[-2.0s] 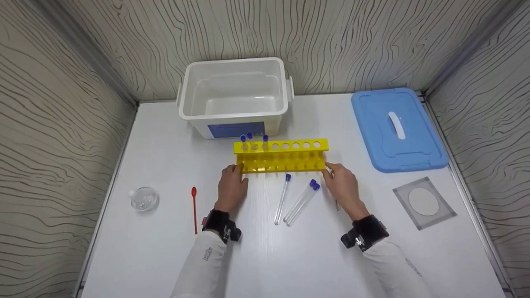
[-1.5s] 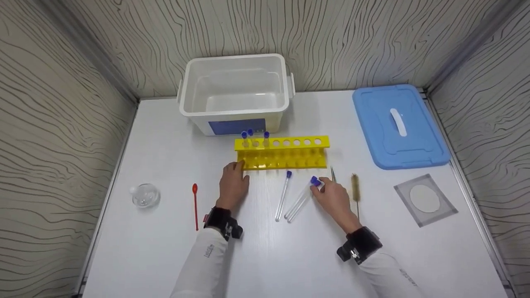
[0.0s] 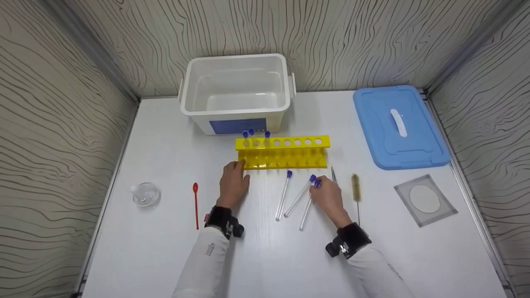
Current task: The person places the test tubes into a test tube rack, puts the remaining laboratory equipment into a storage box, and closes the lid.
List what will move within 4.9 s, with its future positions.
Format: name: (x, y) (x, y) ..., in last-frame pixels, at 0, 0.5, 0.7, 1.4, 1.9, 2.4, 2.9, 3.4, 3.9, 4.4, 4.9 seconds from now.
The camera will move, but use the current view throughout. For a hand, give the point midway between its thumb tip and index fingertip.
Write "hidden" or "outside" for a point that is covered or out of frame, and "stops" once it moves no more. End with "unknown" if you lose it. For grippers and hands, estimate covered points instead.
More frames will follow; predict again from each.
clear test tube with blue cap: (310, 205) (319, 199) (320, 191) (312, 155) (297, 138) (288, 131) (282, 136) (279, 144) stops
right hand: (321, 191) (329, 182) (330, 174) (323, 146) (309, 134) (299, 125) (291, 131) (285, 138) (282, 142) (290, 142) (310, 150)

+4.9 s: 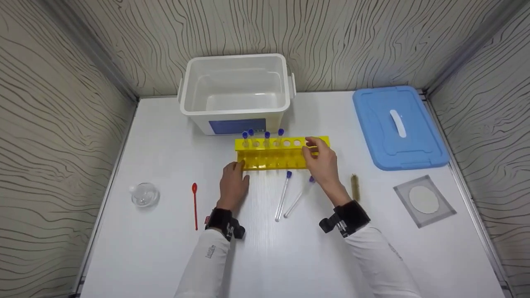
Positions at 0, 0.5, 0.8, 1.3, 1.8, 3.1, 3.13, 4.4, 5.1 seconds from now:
clear test tube with blue cap: (299, 198) (299, 198) (299, 198) (299, 198) (299, 197) (310, 186) (310, 183) (302, 138) (292, 136)
right hand: (310, 151) (320, 165) (322, 174) (321, 181) (317, 186) (314, 172) (314, 171) (312, 134) (301, 134)

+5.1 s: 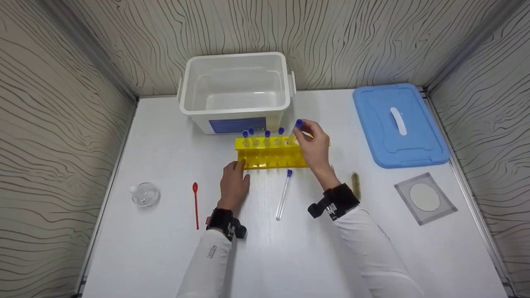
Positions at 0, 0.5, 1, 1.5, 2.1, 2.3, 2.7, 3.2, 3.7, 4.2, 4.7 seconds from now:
clear test tube with blue cap: (292, 135) (289, 144) (287, 147) stops
right hand: (302, 133) (297, 140) (295, 141) (301, 144) (309, 151) (310, 156) (307, 170) (301, 180) (295, 184) stops

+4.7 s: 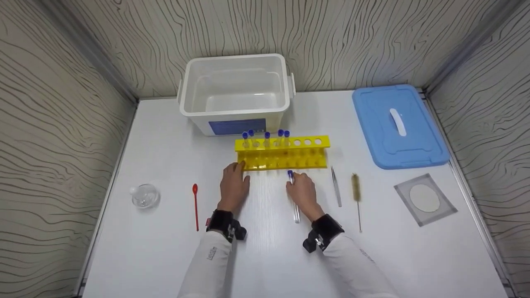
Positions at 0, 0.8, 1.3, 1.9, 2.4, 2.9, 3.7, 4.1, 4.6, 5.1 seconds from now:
clear test tube with blue cap: (294, 197) (298, 189) (301, 179) (306, 160) (309, 141) (309, 132) (299, 135) (299, 142) (299, 147) (299, 147)
right hand: (295, 188) (296, 177) (303, 168) (309, 152) (314, 137) (314, 131) (306, 134) (305, 139) stops

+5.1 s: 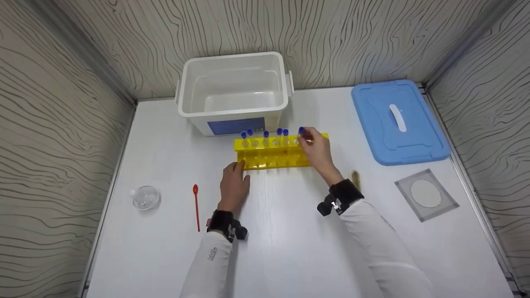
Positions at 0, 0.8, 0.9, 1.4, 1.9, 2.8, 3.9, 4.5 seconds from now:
clear test tube with blue cap: (277, 147) (277, 147) (277, 147) (277, 147) (277, 147) (266, 147) (226, 152) (219, 154)
clear test tube with blue cap: (285, 148) (285, 148) (285, 148) (285, 148) (285, 148) (275, 149) (234, 153) (227, 155)
clear test tube with blue cap: (298, 146) (296, 147) (296, 147) (296, 147) (296, 147) (286, 148) (246, 152) (238, 153)
yellow test tube rack: (282, 152) (282, 152) (282, 152) (282, 152) (281, 152) (272, 152) (233, 157) (228, 159)
left hand: (252, 175) (252, 175) (252, 175) (252, 175) (252, 175) (244, 177) (248, 172) (264, 164)
right hand: (305, 141) (313, 142) (315, 142) (328, 147) (323, 154) (315, 157) (276, 163) (276, 163)

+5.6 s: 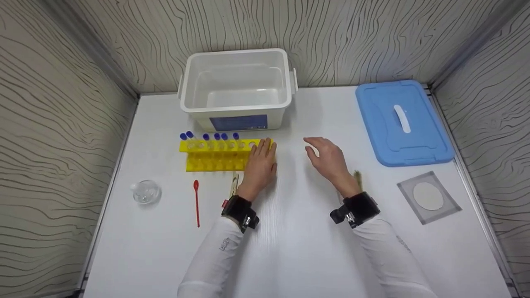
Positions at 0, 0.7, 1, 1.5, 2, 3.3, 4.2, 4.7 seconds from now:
clear test tube with blue cap: (219, 151) (204, 153) (198, 153) (185, 151) (176, 151) (155, 151) stops
clear test tube with blue cap: (229, 151) (214, 153) (207, 153) (195, 152) (185, 151) (164, 151) stops
clear test tube with blue cap: (239, 151) (225, 152) (218, 152) (205, 151) (195, 150) (175, 150) stops
yellow test tube rack: (229, 156) (214, 157) (207, 157) (195, 156) (187, 155) (167, 155) stops
white plastic storage box: (238, 90) (238, 90) (238, 90) (238, 90) (238, 90) (238, 90) (256, 96) (265, 101)
left hand: (281, 160) (267, 158) (260, 157) (247, 155) (238, 154) (218, 153) (229, 148) (236, 137)
right hand: (311, 150) (296, 130) (292, 125) (283, 120) (279, 119) (281, 119) (302, 125) (313, 131)

